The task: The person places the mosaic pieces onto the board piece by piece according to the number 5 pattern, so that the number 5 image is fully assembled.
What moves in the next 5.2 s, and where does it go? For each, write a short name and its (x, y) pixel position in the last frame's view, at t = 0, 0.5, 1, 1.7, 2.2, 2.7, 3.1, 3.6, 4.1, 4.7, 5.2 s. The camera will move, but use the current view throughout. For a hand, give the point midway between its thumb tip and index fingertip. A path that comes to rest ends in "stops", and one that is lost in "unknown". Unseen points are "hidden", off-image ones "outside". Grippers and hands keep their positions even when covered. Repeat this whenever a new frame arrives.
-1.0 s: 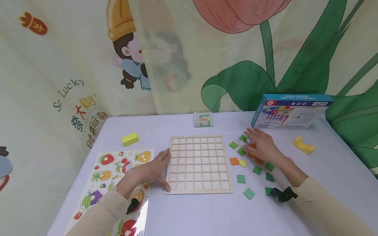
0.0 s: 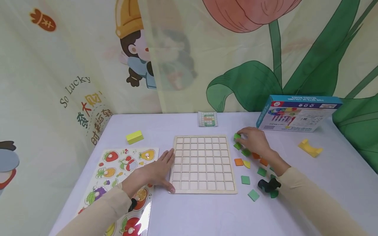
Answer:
light green square tile: (237, 136) (216, 144) stops
light green square tile: (237, 146) (237, 146) (237, 146) (237, 146) (238, 145) (235, 143) (234, 144) (233, 146) (219, 143) (209, 145) (209, 146)
right hand: (236, 138) (216, 146) (215, 147) (233, 140) (238, 147) (233, 145) (223, 142) (233, 147) (219, 145) (209, 147) (215, 144)

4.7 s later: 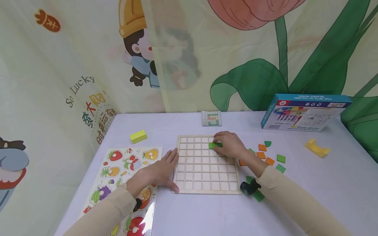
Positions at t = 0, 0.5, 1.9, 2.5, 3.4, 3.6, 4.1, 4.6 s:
light green square tile: hidden hidden (243, 147) (206, 146) stops
right hand: (213, 147) (219, 144) (241, 149) (205, 147) (205, 147) (210, 146) (254, 141) (265, 145)

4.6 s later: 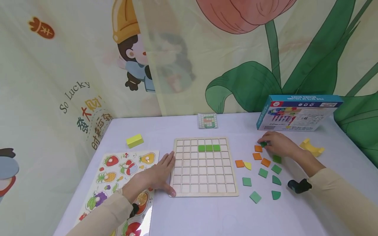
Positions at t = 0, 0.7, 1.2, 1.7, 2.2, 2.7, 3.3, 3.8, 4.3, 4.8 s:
dark green quarter-circle tile: (264, 144) (269, 140) (269, 141) (257, 135) (227, 136) (201, 146) (194, 149) stops
right hand: (261, 146) (264, 147) (265, 147) (252, 139) (224, 138) (199, 147) (192, 150) (191, 150) (205, 145) (256, 147)

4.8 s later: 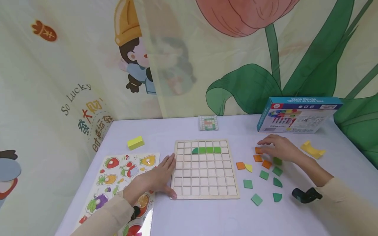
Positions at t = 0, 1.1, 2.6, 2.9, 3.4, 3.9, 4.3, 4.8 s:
orange square tile: (259, 150) (259, 150) (204, 154) (197, 156) stops
right hand: (257, 149) (274, 162) (203, 155) (196, 158) (195, 160) (194, 160) (203, 160) (248, 160)

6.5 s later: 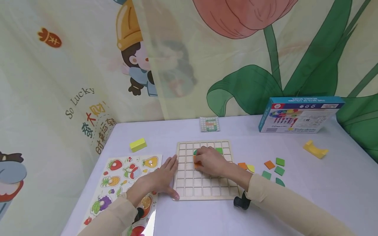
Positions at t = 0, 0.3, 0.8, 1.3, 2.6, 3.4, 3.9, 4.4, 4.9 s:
orange square tile: (242, 165) (242, 165) (242, 165) (242, 165) (215, 161) (204, 165) stops
right hand: (195, 167) (194, 168) (200, 169) (233, 163) (215, 163) (204, 167) (206, 169) (235, 162) (264, 167)

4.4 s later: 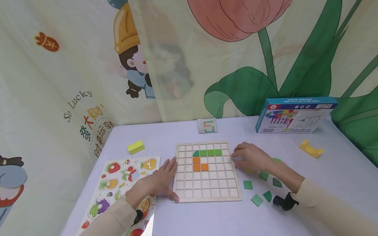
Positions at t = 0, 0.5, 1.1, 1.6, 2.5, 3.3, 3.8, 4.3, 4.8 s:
orange square tile: (266, 164) (266, 163) (265, 161) (223, 162) (213, 167) stops
yellow quarter-circle tile: (249, 171) (249, 171) (249, 171) (249, 171) (249, 171) (249, 171) (249, 171) (249, 170) (236, 163)
right hand: (232, 163) (261, 167) (260, 164) (222, 164) (210, 170) (226, 163) (246, 167) (246, 170) (237, 167)

